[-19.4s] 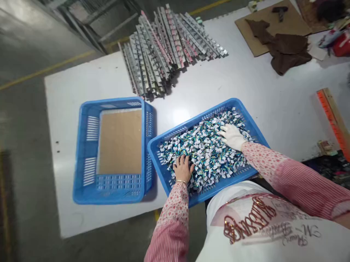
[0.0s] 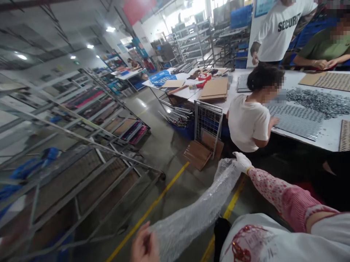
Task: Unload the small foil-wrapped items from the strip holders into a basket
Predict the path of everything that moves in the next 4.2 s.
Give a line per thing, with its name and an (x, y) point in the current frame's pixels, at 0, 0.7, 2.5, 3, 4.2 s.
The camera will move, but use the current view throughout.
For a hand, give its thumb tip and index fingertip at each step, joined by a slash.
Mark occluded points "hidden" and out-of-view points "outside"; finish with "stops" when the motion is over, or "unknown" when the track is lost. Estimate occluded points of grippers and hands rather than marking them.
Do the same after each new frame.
clear bubble wrap sheet: (198, 211) (154, 166) (125, 100) (127, 93) (130, 83)
left hand: (154, 232)/(149, 230) (151, 166)/(158, 162) (124, 95)/(125, 97) (120, 90)/(121, 91) (125, 81)/(125, 82)
right hand: (231, 160)/(231, 154) (166, 162)/(168, 161) unknown

